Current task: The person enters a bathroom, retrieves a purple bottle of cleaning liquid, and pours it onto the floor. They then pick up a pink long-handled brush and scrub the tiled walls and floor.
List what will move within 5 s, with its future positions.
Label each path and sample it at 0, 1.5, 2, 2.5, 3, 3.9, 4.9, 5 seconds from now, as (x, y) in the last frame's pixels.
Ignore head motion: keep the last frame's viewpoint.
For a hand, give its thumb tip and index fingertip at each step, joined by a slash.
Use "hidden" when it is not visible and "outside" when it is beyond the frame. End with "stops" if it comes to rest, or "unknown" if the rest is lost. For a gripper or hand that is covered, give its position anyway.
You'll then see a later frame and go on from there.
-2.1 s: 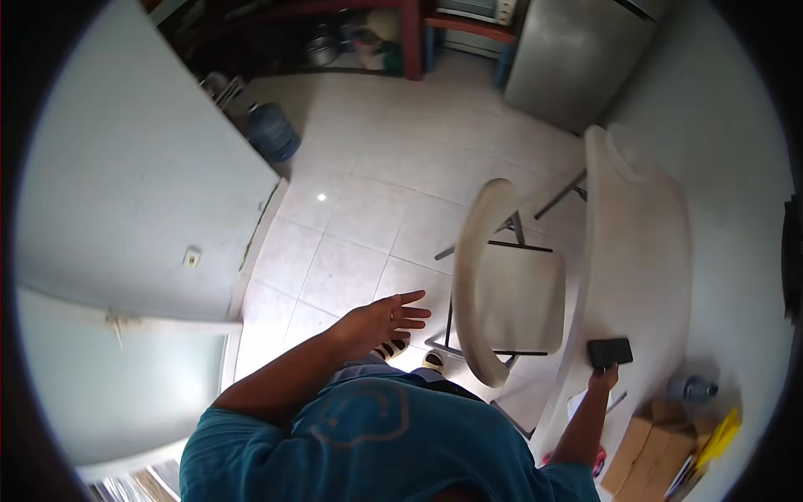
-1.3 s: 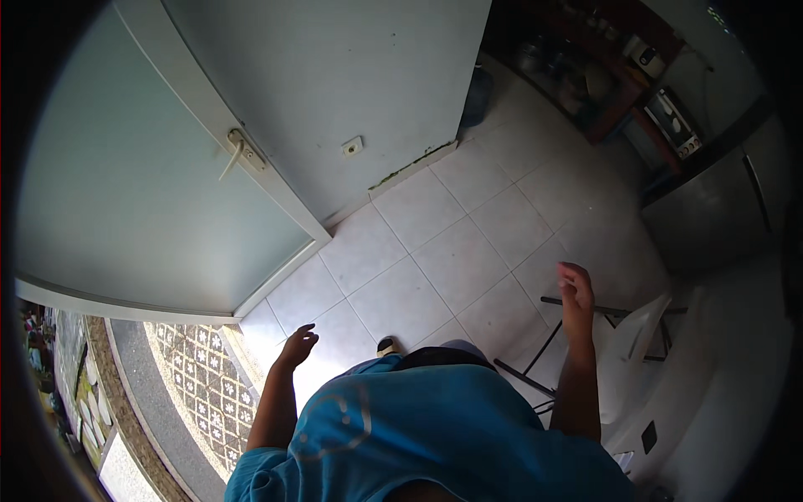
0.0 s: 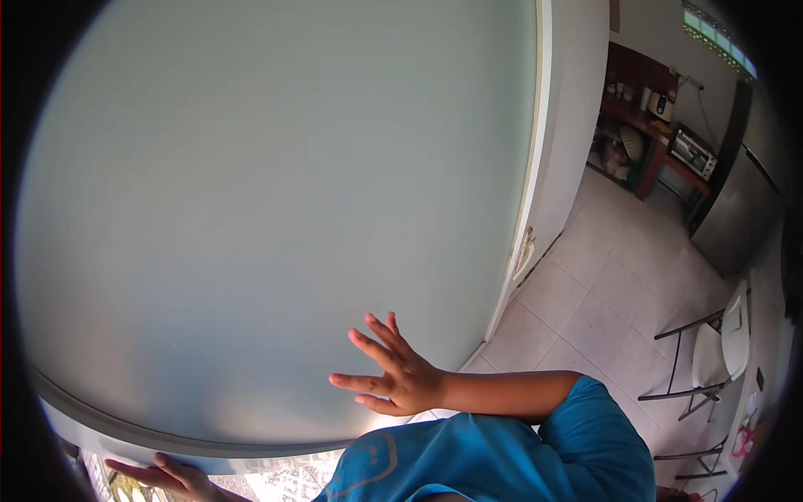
left hand: (146, 453)/(107, 453) (181, 410)/(177, 403) (215, 255)/(215, 238) (226, 252)/(231, 234) (308, 224)/(318, 219) (343, 154)/(347, 149) (300, 196)/(297, 197) (295, 186)/(293, 187)
right hand: (360, 396)/(333, 384) (202, 456)/(198, 438) (231, 365)/(236, 349) (265, 382)/(277, 376) (305, 350)/(313, 348) (392, 150)/(396, 149) (343, 129)/(342, 130) (345, 130)/(345, 130)

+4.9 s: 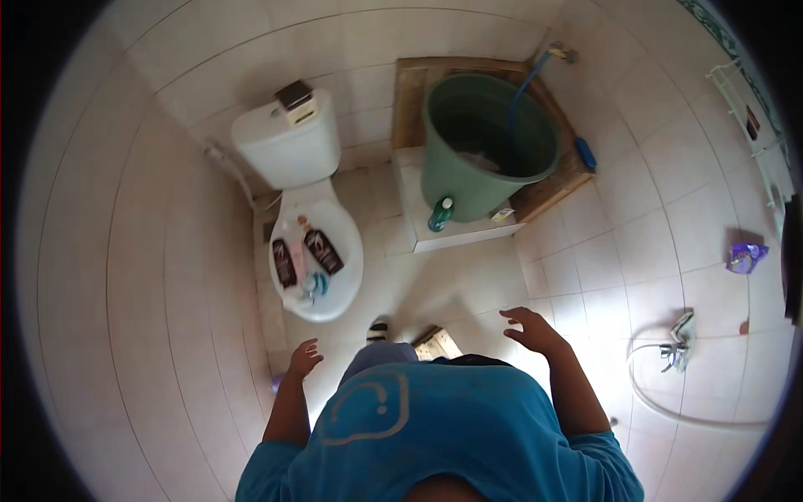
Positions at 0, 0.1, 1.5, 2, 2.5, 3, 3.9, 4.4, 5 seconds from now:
translucent plastic water dipper: (478, 162) (478, 162) (481, 175) (486, 154) (473, 155) (484, 149) (475, 141) stops
left hand: (323, 358)/(316, 340) (318, 327)/(314, 306) (441, 182)/(433, 172) (432, 181)/(426, 170) (424, 188)/(418, 176) (425, 173)/(419, 163) (308, 144)/(305, 136) (329, 211)/(329, 207) (346, 197)/(345, 189)
right hand: (507, 334)/(504, 314) (509, 330)/(509, 311) (498, 191)/(492, 172) (508, 166)/(507, 164) (486, 174)/(487, 174) (499, 169)/(498, 170) (347, 103)/(328, 82) (286, 117)/(277, 97) (420, 130)/(412, 114)

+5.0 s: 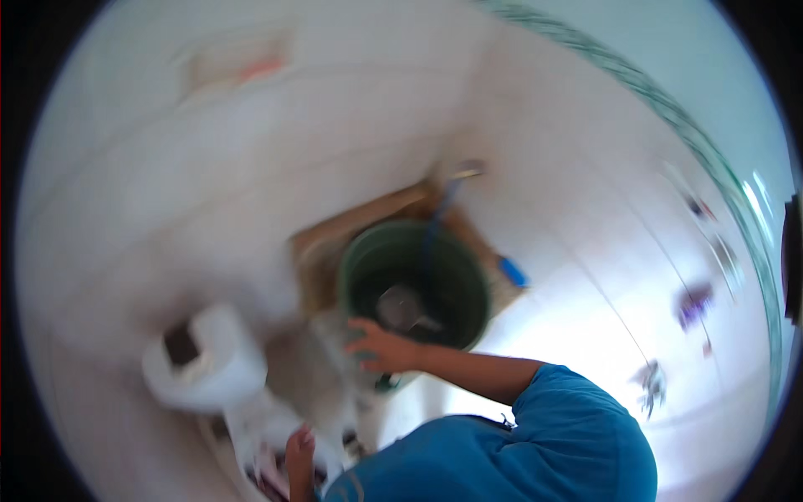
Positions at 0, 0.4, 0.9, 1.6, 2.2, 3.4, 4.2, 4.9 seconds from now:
long green tube: hidden (712, 154) (712, 154) (716, 160) (747, 212) hidden hidden hidden
grey-white cloth: (649, 374) (649, 374) (649, 374) (649, 374) (649, 374) (649, 374) (655, 379) (534, 321)
left hand: (308, 441)/(301, 429) (435, 336)/(427, 326) (621, 320)/(623, 311) (727, 150)/(706, 135) (716, 146)/(706, 132) (687, 250)/(696, 226) (521, 290)/(516, 282) (466, 362)/(460, 354)
right hand: (363, 364)/(347, 348) (598, 343)/(596, 339) (717, 337)/(720, 329) (730, 186)/(728, 185) (756, 227)/(754, 225) (690, 368)/(693, 365) (662, 388)/(665, 389) (541, 320)/(540, 307)

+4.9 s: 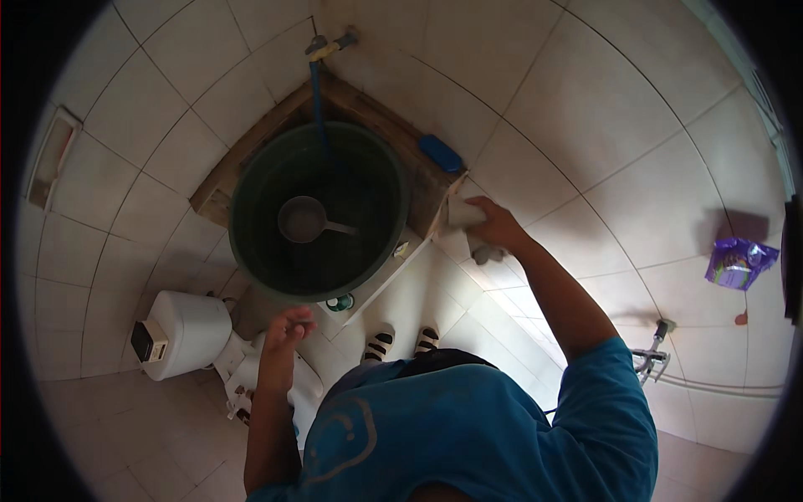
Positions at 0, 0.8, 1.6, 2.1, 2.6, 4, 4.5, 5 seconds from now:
grey-white cloth: (462, 226) (434, 148) (442, 154) stops
green bottle with white cap: (340, 301) hidden hidden (348, 299) (476, 340) (309, 340) (313, 322) (323, 314)
left hand: (299, 327)/(302, 312) (293, 340)/(296, 327) (329, 327)/(323, 319) (341, 305)/(331, 301) (445, 332)/(452, 317) (355, 345)/(344, 322) (351, 408)/(342, 398) (342, 436)/(335, 427)
right hand: (465, 227)/(471, 203) (442, 154)/(437, 148) (441, 307)/(434, 298) (474, 359)/(472, 352) (462, 360)/(490, 322) (368, 344)/(347, 319) (346, 320)/(334, 301) (345, 308)/(345, 281)

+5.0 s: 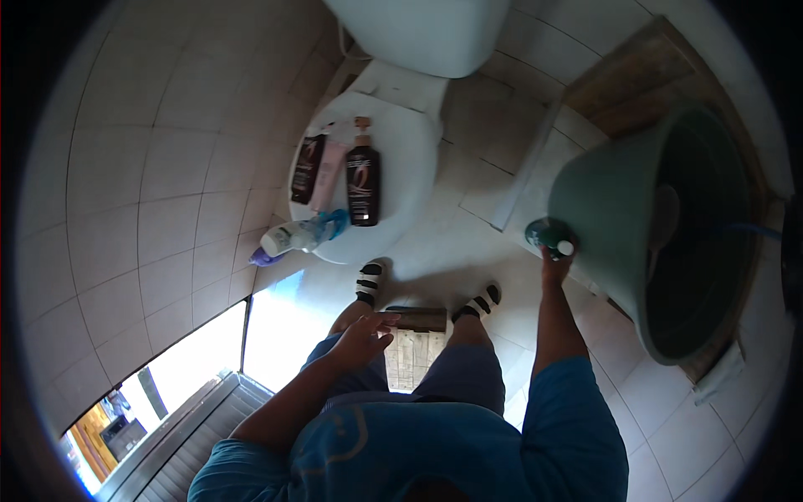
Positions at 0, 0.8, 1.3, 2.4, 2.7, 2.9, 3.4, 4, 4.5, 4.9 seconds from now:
green bottle with white cap: (550, 237) (428, 295) hidden hidden hidden hidden hidden hidden hidden hidden
purple cleaning liquid bottle: (265, 256) (265, 256) (265, 256) (239, 303) (188, 331) (169, 384) outside outside outside outside
clear plastic bottle cap: (253, 260) (253, 260) (253, 260) (231, 308) (181, 333) (160, 380) (207, 492) outside outside outside
left hand: (388, 339)/(393, 318) (299, 359)/(294, 345) (316, 346)/(303, 330) (273, 347)/(264, 341) (204, 356)/(199, 342) (183, 382)/(180, 383) (229, 484)/(234, 490) outside outside outside
right hand: (541, 244)/(574, 238) (363, 304)/(360, 291) (290, 284)/(288, 276) (255, 305)/(253, 295) (201, 332)/(198, 323) (184, 381)/(182, 379) (211, 501)/(203, 492) outside outside outside

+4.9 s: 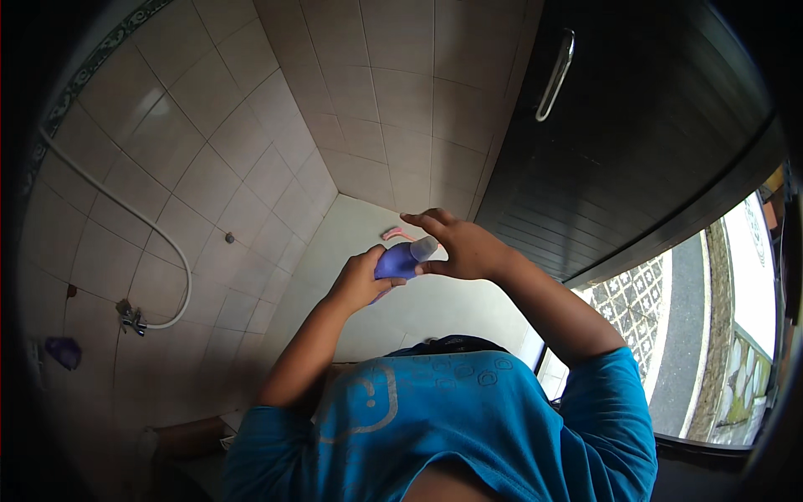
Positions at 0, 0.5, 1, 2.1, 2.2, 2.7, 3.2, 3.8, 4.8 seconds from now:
purple cleaning liquid bottle: (394, 264) (414, 246) (411, 227) (408, 199) (408, 199) (417, 197) (400, 206) (324, 152) (260, 164)
clear plastic bottle cap: (425, 247) (458, 209) (455, 216) (446, 203) (447, 202) (452, 200) (451, 191) (471, 166) hidden
left hand: (404, 283)/(387, 263) (421, 266)/(397, 249) (410, 253)/(387, 231) (401, 228)/(385, 205) (402, 227)/(387, 203) (408, 224)/(394, 201) (406, 215)/(386, 205) (334, 175)/(324, 170) (270, 186)/(263, 185)
right hand: (428, 254)/(420, 232) (458, 225)/(445, 207) (447, 234)/(446, 212) (439, 221)/(444, 200) (441, 221)/(445, 200) (446, 219)/(450, 198) (450, 207)/(456, 190) (468, 171)/(480, 168) (331, 113)/(345, 116)

